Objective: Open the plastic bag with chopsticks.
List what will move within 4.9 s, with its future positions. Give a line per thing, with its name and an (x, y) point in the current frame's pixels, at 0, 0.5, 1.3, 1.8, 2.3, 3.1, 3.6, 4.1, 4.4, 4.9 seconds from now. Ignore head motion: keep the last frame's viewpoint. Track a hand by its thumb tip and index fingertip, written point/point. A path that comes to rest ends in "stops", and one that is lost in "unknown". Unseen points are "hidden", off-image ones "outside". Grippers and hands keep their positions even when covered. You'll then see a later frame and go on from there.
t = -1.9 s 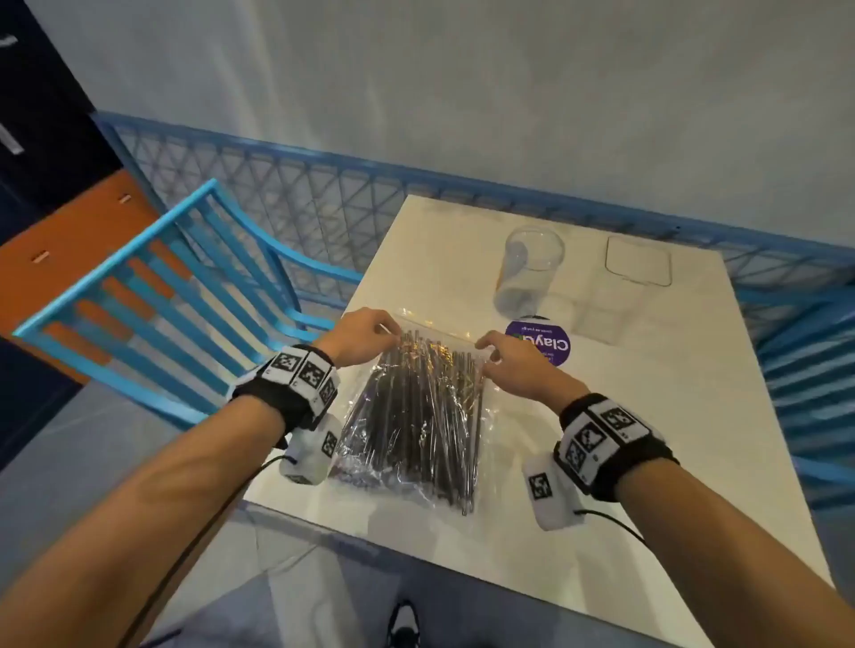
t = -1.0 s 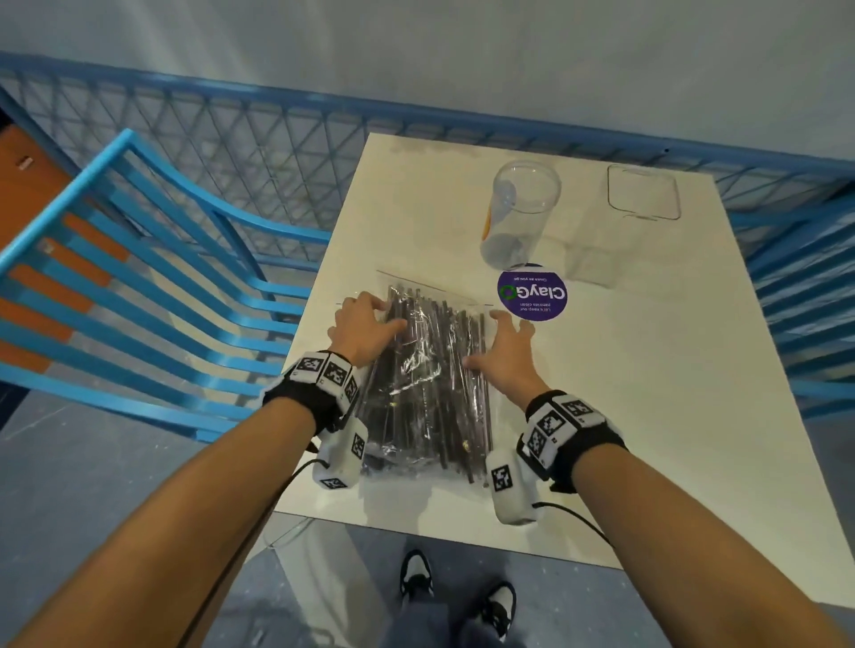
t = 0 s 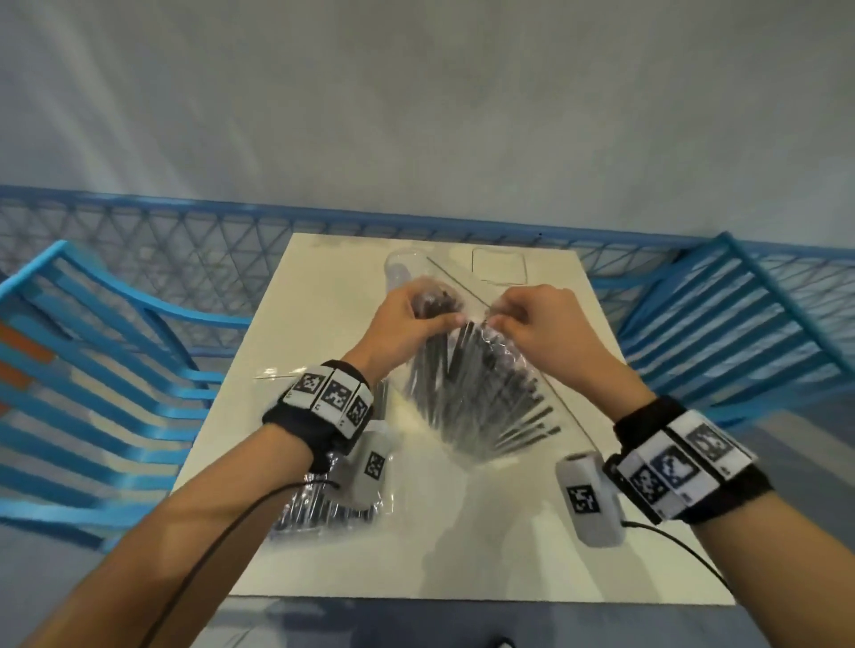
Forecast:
clear plastic zip bag: (474, 371) (526, 404) (532, 390) (521, 397) (532, 382) (524, 375) (507, 394) (502, 385) (488, 375) (502, 365)
large bundle of black wrapped chopsticks: (477, 385) (527, 410) (529, 390) (519, 401) (533, 386) (521, 383) (508, 400) (499, 394) (485, 384) (500, 370)
left hand: (461, 317)/(451, 299) (528, 318)/(504, 341) (517, 314)/(511, 314) (523, 307)/(502, 320) (516, 325)/(516, 327) (497, 315)/(500, 328) (474, 333)/(469, 342) (468, 316)/(473, 312) (437, 333)/(478, 284) (437, 346)/(473, 274)
right hand: (496, 314)/(489, 319) (513, 345)/(526, 348) (513, 325)/(517, 330) (521, 333)/(509, 330) (516, 342)/(520, 327) (522, 321)/(514, 322) (530, 326)/(531, 333) (528, 319)/(514, 313) (526, 313)/(509, 307) (557, 313)/(541, 299)

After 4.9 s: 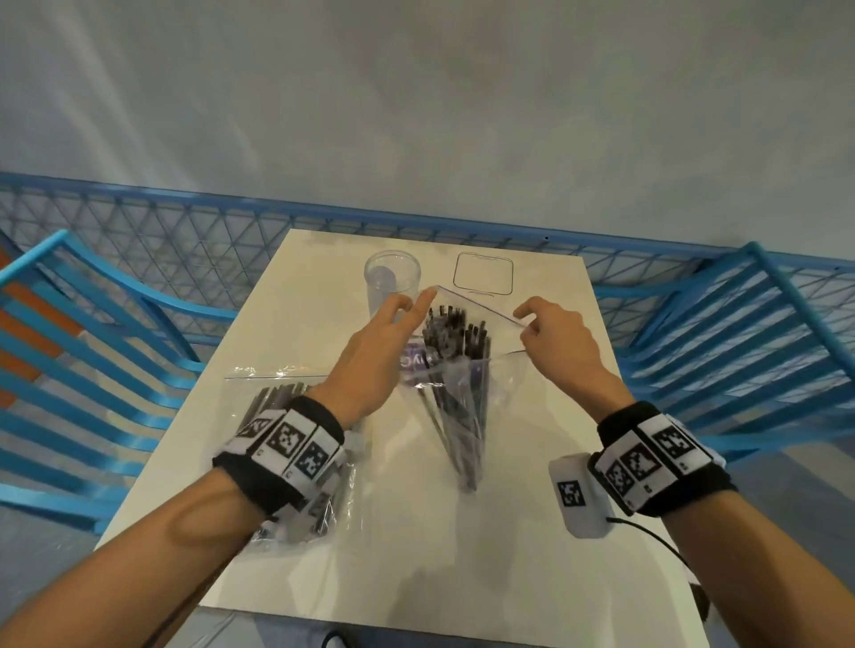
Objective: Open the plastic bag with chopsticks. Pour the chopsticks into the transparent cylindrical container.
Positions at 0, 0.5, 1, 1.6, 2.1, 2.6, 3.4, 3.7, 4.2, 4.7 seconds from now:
clear plastic zip bag: (462, 385) (446, 367) (450, 396) (439, 375) (458, 367) (484, 287) (473, 241) (461, 233) (437, 215) (439, 228)
large bundle of black wrapped chopsticks: (460, 390) (438, 373) (448, 409) (439, 384) (460, 384) (486, 311) (475, 251) (462, 243) (436, 223) (437, 233)
left hand: (391, 361)/(432, 285) (435, 372)/(432, 263) (427, 390)/(409, 280) (397, 332)/(389, 286) (440, 294)/(405, 239) (444, 304)/(431, 293) (431, 258)/(454, 269) (439, 249)/(464, 262) (435, 247)/(453, 249) (438, 247)/(462, 252)
right hand: (530, 330)/(515, 314) (500, 358)/(480, 318) (472, 355)/(456, 324) (454, 401)/(477, 314) (469, 312)/(466, 266) (468, 212)/(445, 194) (478, 202)/(471, 187) (459, 196)/(449, 183) (425, 163)/(435, 156) (477, 206)/(457, 191)

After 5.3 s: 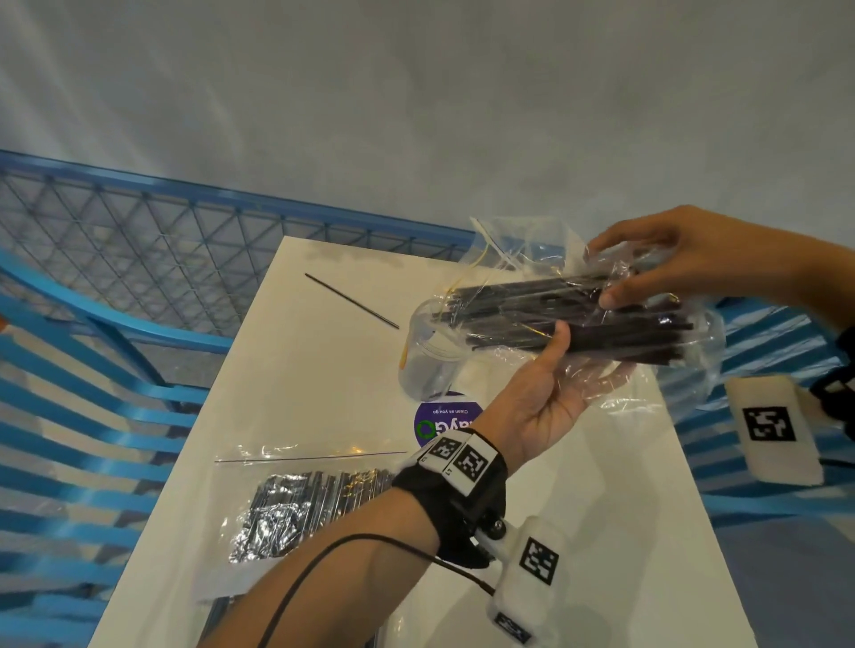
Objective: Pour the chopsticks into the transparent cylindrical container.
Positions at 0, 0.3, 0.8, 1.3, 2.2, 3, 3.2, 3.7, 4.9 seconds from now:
clear plastic zip bag: (572, 314) (570, 298) (531, 280) (535, 276) (549, 266) (520, 278) (516, 282) (515, 276) (717, 385)
large bundle of black wrapped chopsticks: (564, 318) (560, 306) (525, 284) (531, 281) (508, 282) (480, 292) (470, 295) (434, 306) (436, 321)
left hand: (563, 329)/(600, 336) (560, 311)/(596, 316) (514, 287)/(557, 288) (518, 280)/(561, 281) (539, 277)/(575, 276) (517, 281)/(546, 280) (511, 284)/(543, 286) (525, 287)/(545, 288) (595, 393)/(603, 399)
right hand: (600, 301)/(573, 257) (588, 277)/(564, 256) (503, 246)/(496, 240) (528, 240)/(508, 226) (559, 225)/(527, 206) (528, 229)/(493, 227) (523, 236)/(491, 233) (511, 239)/(492, 209) (846, 392)/(799, 359)

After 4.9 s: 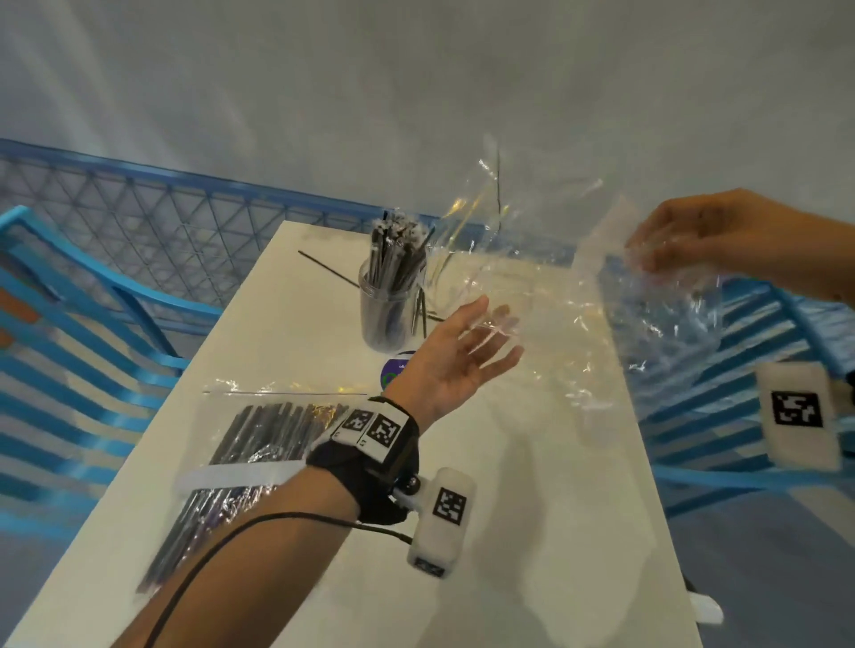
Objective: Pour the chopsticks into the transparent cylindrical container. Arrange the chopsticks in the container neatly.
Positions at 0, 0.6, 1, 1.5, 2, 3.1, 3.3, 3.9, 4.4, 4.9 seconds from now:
clear plastic zip bag: (581, 287) (544, 495) (519, 524) stops
large bundle of black wrapped chopsticks: (394, 274) (394, 274) (394, 274) (407, 288) (402, 283) (396, 264) stops
pair of black chopsticks: (425, 314) (425, 314) (425, 314) (425, 314) (425, 314) (425, 314) (425, 314) (439, 347) (439, 353) (437, 354)
left hand: (493, 304)/(504, 312) (493, 466)/(492, 462) (479, 451)/(441, 470) (454, 226)/(453, 194) (415, 223)/(430, 210) (388, 214)/(398, 210) (384, 209)/(392, 199) (411, 335)/(414, 333) (398, 362)/(403, 362) (412, 358)/(410, 366)
right hand: (638, 262)/(628, 253) (615, 540)/(611, 533) (611, 474)/(600, 462) (458, 277)/(454, 264) (414, 268)/(415, 273) (400, 247)/(407, 225) (432, 228)/(431, 200) (432, 381)/(440, 375) (435, 391)/(445, 378) (431, 384)/(443, 374)

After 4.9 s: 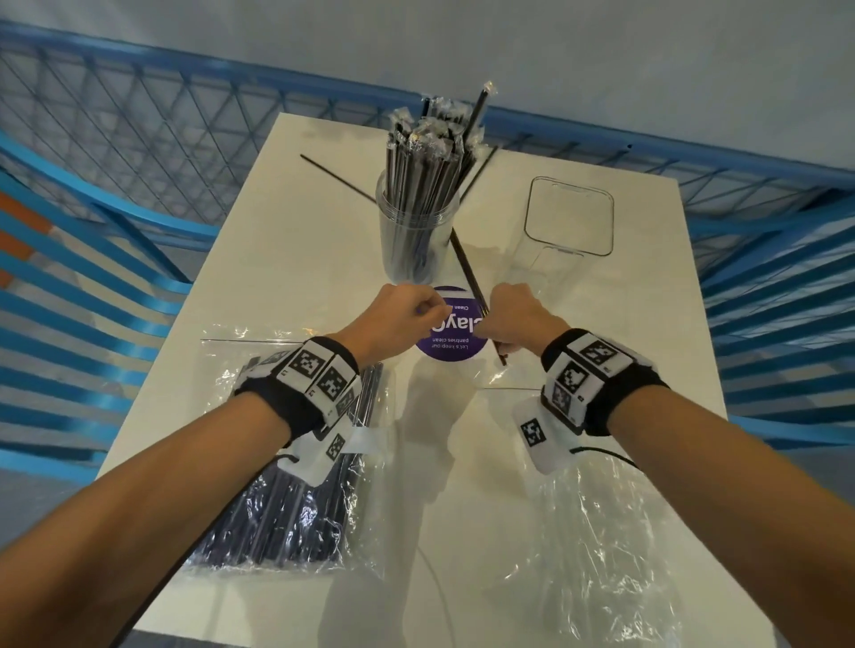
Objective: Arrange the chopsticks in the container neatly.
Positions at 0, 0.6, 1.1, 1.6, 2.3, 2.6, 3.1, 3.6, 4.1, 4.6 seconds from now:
single black chopstick: (342, 180) (342, 180) (342, 180) (342, 180) (342, 180) (342, 180) (351, 176) (367, 148) (358, 150) (357, 162)
pair of black chopsticks: (478, 295) (523, 207) (460, 93) hidden hidden hidden hidden hidden hidden hidden
three black chopsticks: hidden hidden hidden hidden (415, 124) (415, 124) (415, 124) (415, 124) (406, 131) (391, 136)
left hand: (449, 305)/(446, 314) (564, 255)/(565, 253) (465, 143)/(460, 138) (375, 114)/(386, 105) (349, 117)/(357, 116) (354, 149)/(363, 152) (371, 193)/(378, 190) (378, 159)/(382, 156) (381, 132)/(378, 129) (379, 142)/(376, 140)
right hand: (471, 333)/(485, 320) (537, 320)/(541, 322) (470, 29)/(480, 55) (418, 172)/(422, 151) (506, 95)/(511, 97) (488, 99)/(477, 102) (469, 169)/(452, 172) (472, 168)/(462, 173) (431, 151)/(438, 161) (394, 157)/(420, 170)

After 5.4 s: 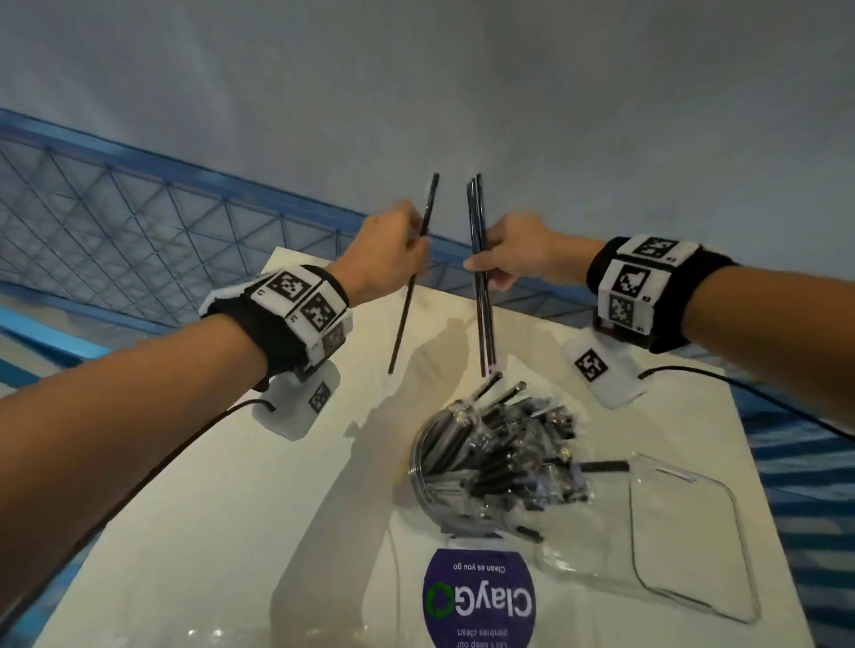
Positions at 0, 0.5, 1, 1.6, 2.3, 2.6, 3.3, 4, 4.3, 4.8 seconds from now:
large bundle of black wrapped chopsticks: (494, 461) (494, 461) (494, 461) (486, 470) (496, 508) (501, 509) (485, 478) (489, 522) (497, 495) (485, 500)
single black chopstick: (414, 273) (672, 34) hidden (663, 625) hidden hidden hidden hidden hidden hidden
left hand: (428, 235)/(425, 232) outside unknown
right hand: (465, 265)/(482, 270) (582, 66)/(564, 61) unknown

